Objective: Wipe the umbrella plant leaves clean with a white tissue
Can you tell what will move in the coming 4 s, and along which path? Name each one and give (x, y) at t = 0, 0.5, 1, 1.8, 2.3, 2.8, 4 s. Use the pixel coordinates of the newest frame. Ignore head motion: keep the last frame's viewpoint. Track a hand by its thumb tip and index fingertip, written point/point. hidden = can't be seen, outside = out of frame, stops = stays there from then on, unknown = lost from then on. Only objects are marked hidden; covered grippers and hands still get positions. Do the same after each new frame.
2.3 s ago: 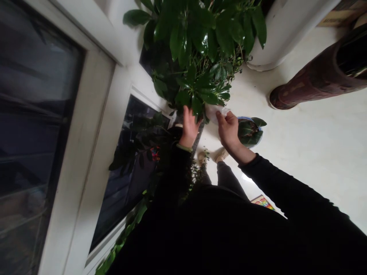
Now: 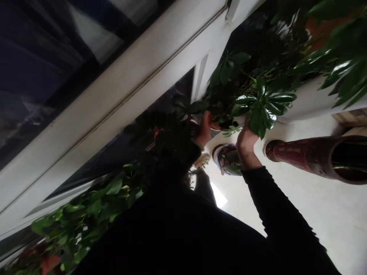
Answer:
white tissue: hidden hidden hidden (225, 138) (222, 130) (220, 139) (235, 130)
left hand: (206, 111)/(216, 110) (205, 104)/(223, 101) (211, 109)/(228, 110) (206, 105)/(226, 106) (206, 107)/(229, 108) (202, 105)/(224, 105) (207, 108)/(223, 110)

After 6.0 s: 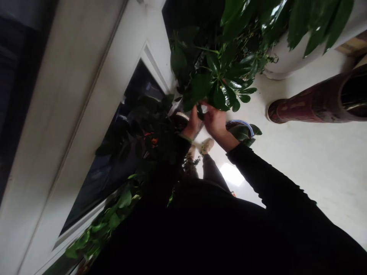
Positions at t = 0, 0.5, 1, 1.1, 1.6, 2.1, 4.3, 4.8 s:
white tissue: (204, 109) hidden hidden hidden (212, 115) (224, 90) hidden hidden
left hand: (193, 102)/(207, 94) (192, 95)/(209, 91) (199, 97)/(203, 91) (196, 98)/(204, 91) (192, 98)/(203, 92) (188, 97)/(203, 89) unknown

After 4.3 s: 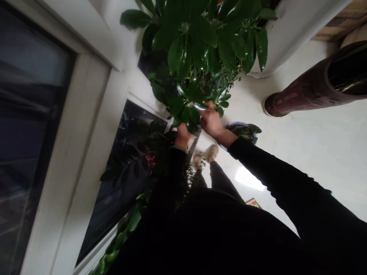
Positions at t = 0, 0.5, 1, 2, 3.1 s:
white tissue: hidden hidden hidden (241, 147) (227, 113)
right hand: (197, 113)/(192, 113) (195, 109)/(192, 107) (204, 114)/(196, 114) (243, 146)/(244, 144) (230, 111)/(227, 110)

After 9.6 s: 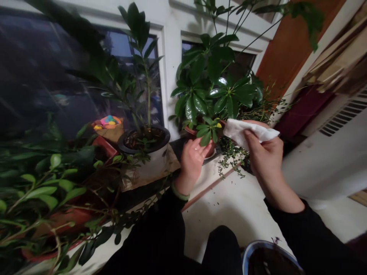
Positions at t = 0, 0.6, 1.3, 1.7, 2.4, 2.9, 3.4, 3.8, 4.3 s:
white tissue: (245, 133) (210, 136) (237, 130) (220, 148) (219, 135) (235, 144) (216, 125) (220, 135) (231, 133)
left hand: (191, 138)/(205, 136) (190, 130)/(218, 127) (186, 130)/(219, 124) (190, 132)/(222, 127) (189, 128)/(216, 121) (188, 128)/(210, 121) (191, 119)/(211, 116) (189, 120)/(212, 113) (189, 119)/(209, 113)
right hand: (243, 130)/(241, 125) (212, 144)/(204, 130) (235, 132)/(224, 120) (223, 156)/(214, 142) (223, 142)/(213, 128) (237, 146)/(228, 137) (221, 132)/(211, 120) (225, 139)/(214, 127) (236, 139)/(225, 128)

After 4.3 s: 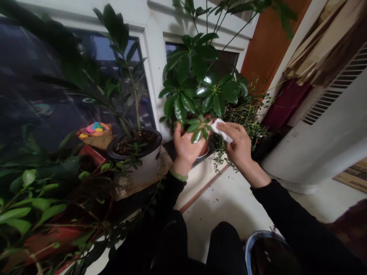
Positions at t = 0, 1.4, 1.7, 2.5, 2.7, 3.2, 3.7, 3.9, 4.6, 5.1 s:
white tissue: (221, 131) (204, 119) (207, 126) (215, 126) (206, 123) (221, 124) (210, 128) (203, 135) (202, 133) (211, 128)
left hand: (179, 120)/(198, 113) (181, 120)/(199, 114) (182, 119)/(200, 116) (181, 119)/(203, 116) (181, 118)/(202, 117) (186, 120)/(204, 116) (184, 122)/(204, 119) (182, 125)/(206, 121) (175, 126)/(202, 120) (173, 126)/(202, 120)
right hand: (227, 136)/(215, 127) (208, 121)/(196, 112) (213, 128)/(200, 121) (214, 126)/(205, 116) (208, 125)/(199, 117) (223, 123)/(214, 115) (215, 132)/(206, 119) (207, 143)/(199, 128) (208, 141)/(197, 127) (214, 136)/(204, 121)

